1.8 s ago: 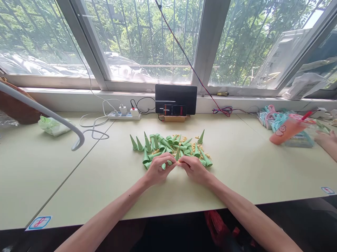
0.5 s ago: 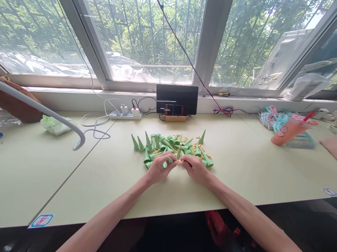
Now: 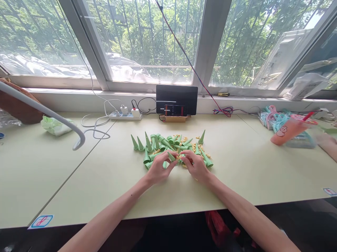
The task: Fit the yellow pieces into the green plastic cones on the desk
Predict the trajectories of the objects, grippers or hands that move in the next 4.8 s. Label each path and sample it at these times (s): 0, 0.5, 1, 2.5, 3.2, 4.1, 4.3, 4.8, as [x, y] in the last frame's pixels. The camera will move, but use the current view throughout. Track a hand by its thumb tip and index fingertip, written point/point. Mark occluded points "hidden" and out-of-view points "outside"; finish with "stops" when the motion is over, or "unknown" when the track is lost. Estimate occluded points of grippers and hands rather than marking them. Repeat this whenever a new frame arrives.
green plastic cone: [172, 157] [172, 156] [178, 161] [208, 141] stops
left hand: [177, 161]/[179, 157] [177, 159]/[176, 158] [180, 166]/[176, 167] [177, 165]/[174, 171] [176, 165]/[174, 171] [174, 161]/[176, 163] [177, 155]/[176, 159] [166, 130]/[177, 142]
right hand: [183, 158]/[181, 156] [187, 153]/[184, 153] [184, 157]/[183, 157] [211, 132]/[213, 138] [207, 134]/[209, 136] [178, 151]/[179, 151] [177, 151]/[178, 153] [180, 147]/[180, 152]

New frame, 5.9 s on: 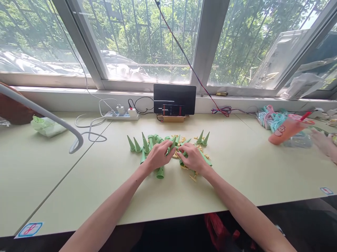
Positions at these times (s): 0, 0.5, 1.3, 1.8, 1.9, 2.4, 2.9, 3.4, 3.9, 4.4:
green plastic cone: [172, 146] [172, 142] [169, 139] [166, 138] [168, 138] [171, 140] stops
left hand: [175, 148]/[171, 151] [175, 147]/[171, 151] [175, 144]/[173, 150] [172, 142]/[173, 149] [173, 142]/[173, 150] [178, 144]/[176, 151] stops
right hand: [178, 152]/[178, 153] [177, 153]/[178, 157] [179, 153]/[176, 154] [185, 144]/[183, 145] [187, 143]/[185, 144] [187, 144]/[186, 144] [185, 146]/[184, 147] stops

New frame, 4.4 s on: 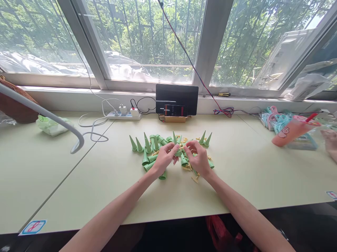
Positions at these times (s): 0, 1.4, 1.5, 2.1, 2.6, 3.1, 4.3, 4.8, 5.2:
green plastic cone: [175, 140] [176, 145] stops
left hand: [181, 145]/[178, 152] [184, 151]/[183, 149] [184, 152]/[183, 148] [184, 152]/[182, 150] [185, 153]/[182, 150] [185, 154]/[182, 151] [184, 150]/[184, 146] [183, 153]/[183, 151] [184, 153]/[182, 153]

